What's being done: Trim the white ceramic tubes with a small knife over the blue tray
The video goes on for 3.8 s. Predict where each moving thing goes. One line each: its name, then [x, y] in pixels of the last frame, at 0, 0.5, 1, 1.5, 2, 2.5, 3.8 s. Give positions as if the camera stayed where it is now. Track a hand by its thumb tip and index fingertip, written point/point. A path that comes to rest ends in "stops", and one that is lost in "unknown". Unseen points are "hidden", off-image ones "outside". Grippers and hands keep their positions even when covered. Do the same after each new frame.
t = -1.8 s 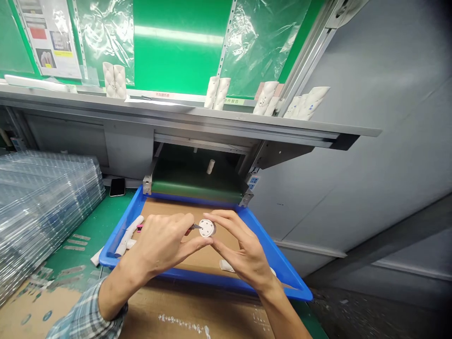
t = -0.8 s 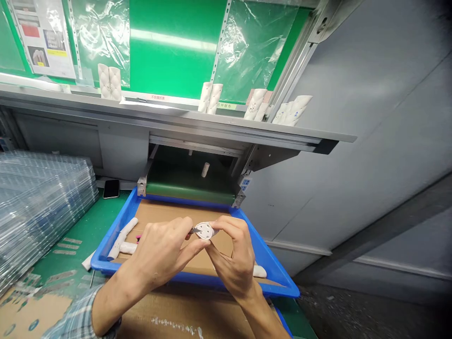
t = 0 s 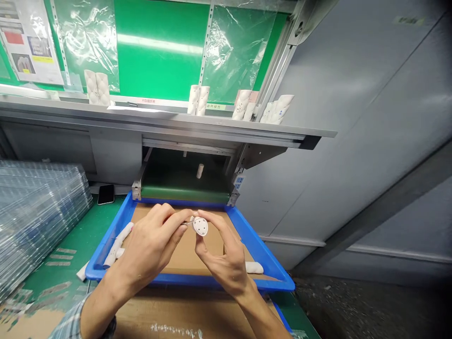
white ceramic tube: [201, 226] [197, 228] [197, 230] [194, 231] [192, 240] [198, 228] [196, 228]
small pink utility knife: [164, 229] [158, 229] [159, 230] [158, 232] [165, 240] [159, 223] [158, 236]
left hand: [183, 226]/[190, 218] [185, 229]/[195, 216] [183, 229]/[191, 222] [181, 232]/[189, 226] [191, 245]/[196, 228] [185, 228]/[182, 220] [196, 238]/[180, 242]
right hand: [200, 232]/[198, 214] [202, 233]/[196, 218] [201, 236]/[193, 222] [201, 237]/[191, 223] [197, 243]/[198, 208] [199, 233]/[189, 216] [189, 235]/[193, 221]

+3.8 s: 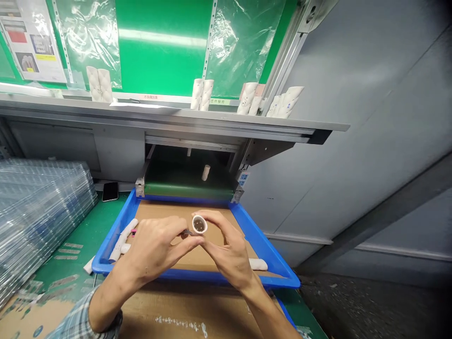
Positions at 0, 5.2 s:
white ceramic tube: [199, 224] outside
small pink utility knife: [161, 233] outside
left hand: [199, 235]/[183, 238] outside

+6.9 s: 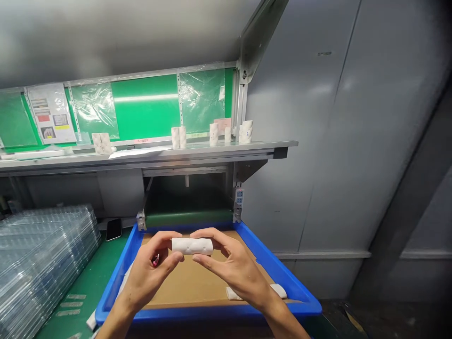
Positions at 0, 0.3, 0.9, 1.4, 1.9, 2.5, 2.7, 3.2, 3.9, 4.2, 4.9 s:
white ceramic tube: [192, 246] [191, 245] [196, 251] [187, 243] [186, 247] [184, 247] [184, 248] [185, 250] [184, 250] [185, 247] [193, 250]
left hand: [180, 251]/[178, 239] [178, 252]/[178, 236] [184, 259]/[185, 245] [180, 252]/[181, 235] [183, 253]/[183, 239] [180, 256]/[183, 239] [179, 258]/[183, 240] [177, 257]/[183, 242] [174, 256]/[182, 242] [180, 257]/[181, 236] [183, 258]/[178, 248]
right hand: [191, 254]/[190, 239] [190, 251]/[189, 238] [211, 229]/[195, 247] [191, 250]/[188, 229] [191, 252]/[186, 239] [194, 249]/[184, 236] [199, 247]/[184, 237] [198, 248]/[185, 240] [200, 250]/[185, 240] [191, 251]/[186, 236] [196, 256]/[189, 242]

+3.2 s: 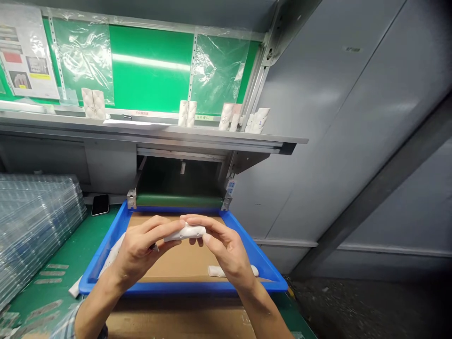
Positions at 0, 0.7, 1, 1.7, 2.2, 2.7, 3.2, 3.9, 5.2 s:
small pink utility knife: [151, 247] [152, 245] [152, 241] [143, 244] [143, 244] [143, 244] [155, 239] [152, 236] [148, 237]
left hand: [174, 238]/[184, 224] [171, 237]/[182, 225] [177, 239]/[180, 218] [182, 241]/[175, 230] [182, 240]/[175, 230] [182, 241]/[176, 227] [177, 231]/[181, 229] [177, 232]/[179, 221] [166, 229]/[161, 243]
right hand: [202, 233]/[188, 224] [201, 234]/[186, 223] [191, 234]/[186, 219] [193, 238]/[188, 225] [193, 239]/[188, 226] [194, 239]/[188, 227] [193, 240]/[189, 230] [191, 237]/[194, 206] [188, 240]/[182, 226]

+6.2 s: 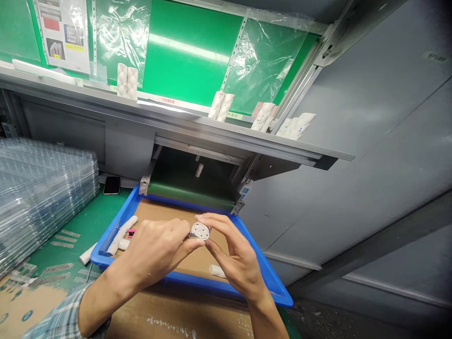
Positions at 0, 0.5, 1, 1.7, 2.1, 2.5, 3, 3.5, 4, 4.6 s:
left hand: [200, 238]/[182, 242] [203, 238]/[193, 226] [201, 243]/[180, 236] [201, 243]/[182, 238] [197, 241]/[195, 229] [194, 226]/[191, 224] [193, 229]/[202, 216] [191, 228]/[202, 218] [191, 227]/[198, 221] [190, 225]/[191, 223]
right hand: [204, 238]/[199, 224] [195, 241]/[195, 224] [198, 244]/[190, 222] [200, 243]/[193, 225] [199, 241]/[197, 219] [196, 237]/[198, 223] [203, 233]/[204, 217] [204, 232]/[202, 218] stops

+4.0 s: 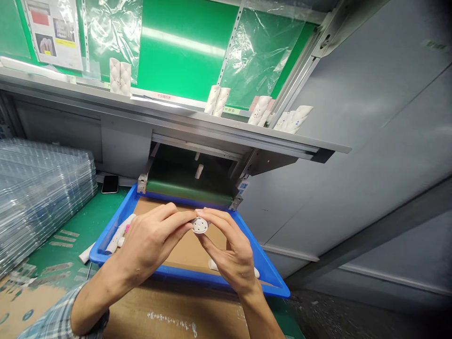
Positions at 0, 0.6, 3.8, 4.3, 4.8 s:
white ceramic tube: [200, 225] [198, 223] outside outside hidden
small pink utility knife: [158, 227] [157, 226] hidden hidden [144, 223]
right hand: [200, 229]/[197, 215] [199, 228]/[196, 214] outside outside [273, 238]/[271, 225]

